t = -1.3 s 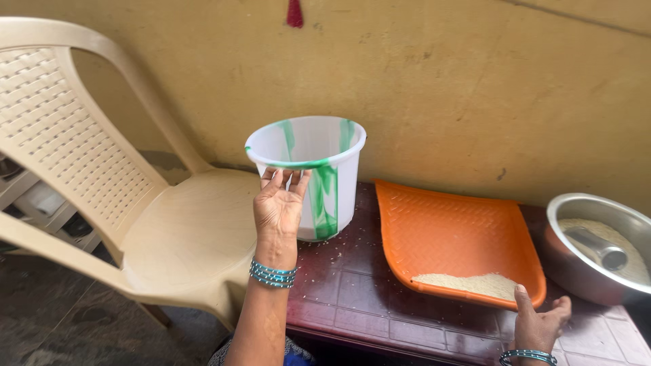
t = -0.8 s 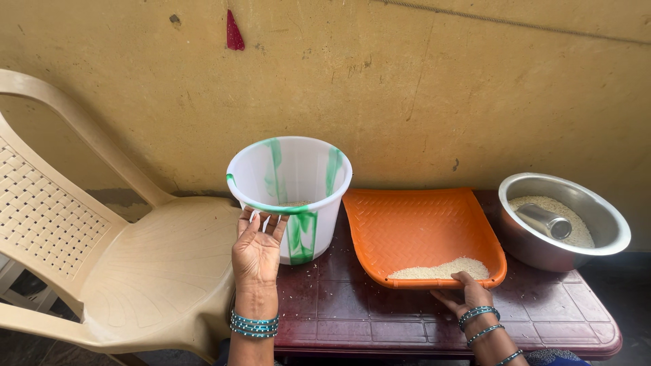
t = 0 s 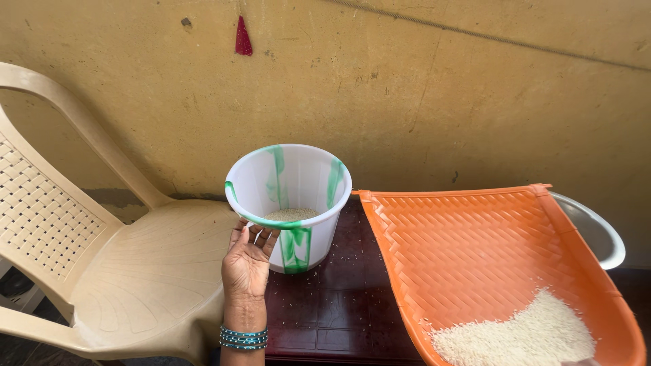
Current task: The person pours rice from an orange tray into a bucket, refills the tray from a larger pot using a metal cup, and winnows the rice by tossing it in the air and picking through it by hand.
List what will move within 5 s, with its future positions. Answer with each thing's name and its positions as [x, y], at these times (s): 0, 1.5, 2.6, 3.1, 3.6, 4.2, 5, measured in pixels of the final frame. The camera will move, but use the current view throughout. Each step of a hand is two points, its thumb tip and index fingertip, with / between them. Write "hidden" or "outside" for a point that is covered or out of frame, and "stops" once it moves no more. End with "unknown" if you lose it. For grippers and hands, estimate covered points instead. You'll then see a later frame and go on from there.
white and green plastic bucket: [290, 206] [246, 204] stops
orange winnowing tray: [490, 280] [250, 123] [231, 92] [252, 80] [282, 90] [346, 100] [338, 109]
left hand: [244, 228]/[248, 217] [217, 182]/[208, 165] [190, 187]/[183, 176] [215, 177]/[207, 160] [246, 178]/[234, 165] [226, 170]/[230, 145] [225, 173]/[235, 149]
right hand: [521, 318]/[524, 314] [353, 97]/[353, 109] [313, 88]/[315, 86] [336, 81]/[331, 80] [355, 94]/[336, 100] [369, 111]/[350, 108] [392, 101]/[373, 97]

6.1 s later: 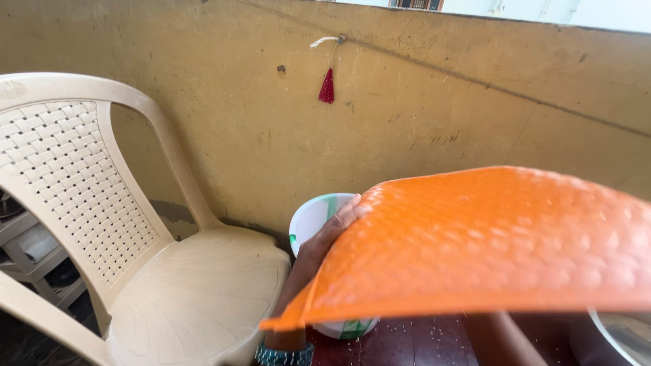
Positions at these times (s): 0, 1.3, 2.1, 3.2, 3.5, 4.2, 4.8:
white and green plastic bucket: [320, 229] [320, 229] [320, 229] [264, 244] [215, 258] [223, 269] [223, 269]
orange winnowing tray: [478, 244] outside [462, 365] [383, 365] [383, 365] [457, 360] [442, 344]
left hand: [342, 218]/[362, 203] outside outside [289, 291]/[308, 296] [257, 295]/[273, 291] [345, 349]/outside [349, 318]/[349, 319]
right hand: [462, 201]/[450, 199] outside outside [290, 265]/[285, 255] [245, 267]/[235, 258] [515, 335]/[528, 321] [528, 364]/outside

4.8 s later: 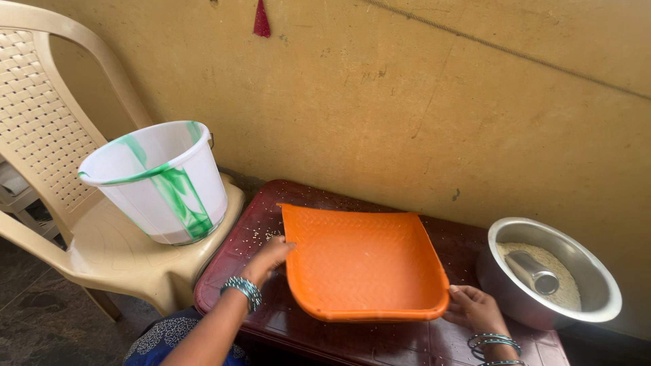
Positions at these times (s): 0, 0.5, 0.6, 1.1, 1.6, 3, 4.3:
metal cup: [532, 271] [532, 271] [532, 271] [543, 282] [538, 286] [523, 279] [465, 239]
left hand: [296, 244]/[298, 247] [345, 208]/[338, 185] [397, 217]/[393, 193] [538, 264]/[531, 250] [534, 269]/[522, 272] [514, 247]/[514, 264] [309, 242]/[314, 228]
right hand: [455, 288]/[448, 292] [480, 281]/[483, 278] [526, 276]/[529, 271] [542, 289]/[560, 281] [535, 295]/[561, 284] [519, 304]/[524, 283] [459, 260]/[485, 221]

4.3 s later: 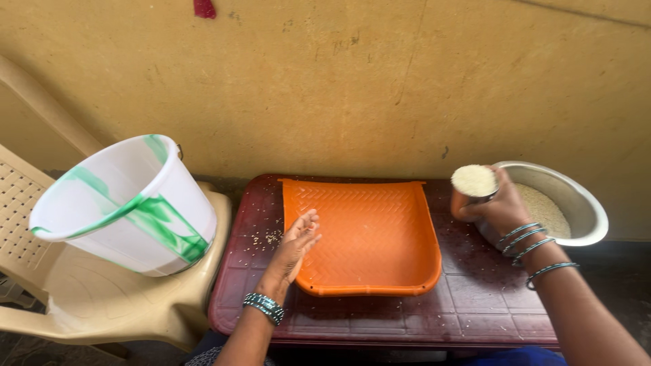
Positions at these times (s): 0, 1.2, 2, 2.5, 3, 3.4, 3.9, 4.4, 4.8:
orange winnowing tray: [362, 237] [362, 237] [368, 245] [390, 232] [388, 252] [377, 272] [368, 265] [364, 250] [385, 196]
metal cup: [473, 191] [518, 179] [533, 211] stops
left hand: [314, 227]/[314, 211] [312, 232]/[308, 209] [296, 206]/[312, 207] [285, 213]/[306, 214] [289, 228]/[315, 228] [281, 260]/[298, 247] [277, 246]/[301, 240] [270, 233]/[293, 230] [256, 201]/[291, 193]
right hand: [464, 211]/[482, 168] [535, 195]/[522, 153] [447, 261]/[429, 252] [487, 246]/[456, 232] [483, 257]/[457, 244] [467, 251]/[441, 244] [455, 265]/[434, 254] [454, 258]/[432, 246] [486, 231]/[454, 218]

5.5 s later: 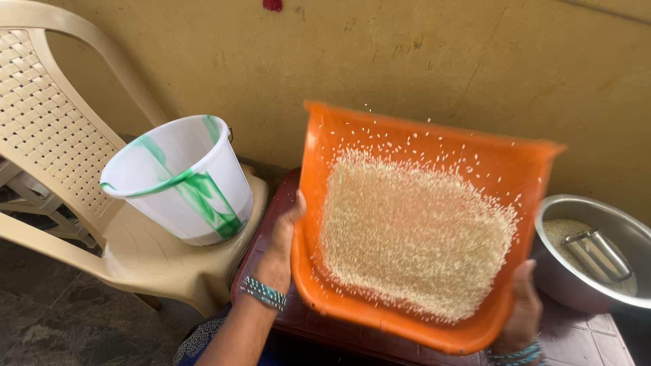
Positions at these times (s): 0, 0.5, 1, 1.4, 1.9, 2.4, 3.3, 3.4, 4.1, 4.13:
orange winnowing tray: [419, 226] [427, 169] [383, 293] [384, 277] [393, 271] [404, 264] [389, 245] [390, 245] [396, 253] [395, 255]
left hand: [299, 198]/[332, 199] [301, 123]/[333, 119] [306, 260]/[325, 266] [297, 265]/[314, 271] [285, 264]/[309, 261] [278, 278]/[328, 265] [365, 276]/[369, 267] [375, 274]/[381, 268] [354, 251]/[363, 256] [353, 247]/[362, 252]
right hand: [533, 270]/[497, 243] [536, 262]/[508, 237] [472, 309]/[455, 301] [494, 310]/[476, 298] [479, 313]/[465, 303] [490, 320]/[478, 312] [456, 270]/[439, 266] [440, 280]/[444, 264] [464, 259]/[467, 245] [464, 259]/[467, 246]

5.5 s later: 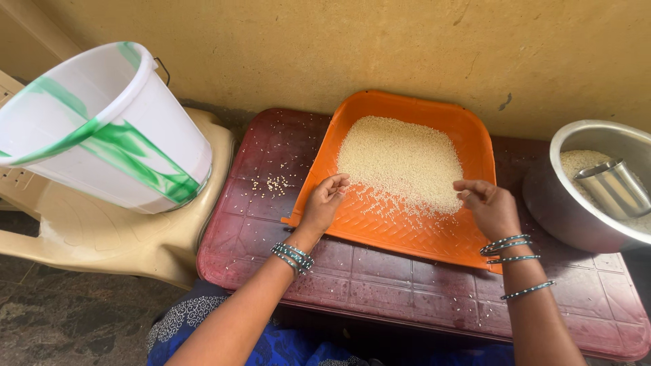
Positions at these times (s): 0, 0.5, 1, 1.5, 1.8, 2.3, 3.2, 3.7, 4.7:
left hand: [346, 187]/[349, 174] [344, 186]/[352, 176] [344, 188]/[353, 177] [333, 175]/[342, 166] [332, 176]/[339, 164] [344, 183]/[346, 167] [346, 186]/[348, 171] [352, 188]/[356, 176] [369, 210]/[366, 192]
right hand: [465, 190]/[460, 181] [406, 222]/[396, 218] [410, 230]/[406, 233] [382, 290]/[365, 296] [421, 232]/[411, 227] [447, 206]/[438, 192] [362, 226]/[353, 201] [425, 210]/[424, 207] [405, 234]/[395, 215]

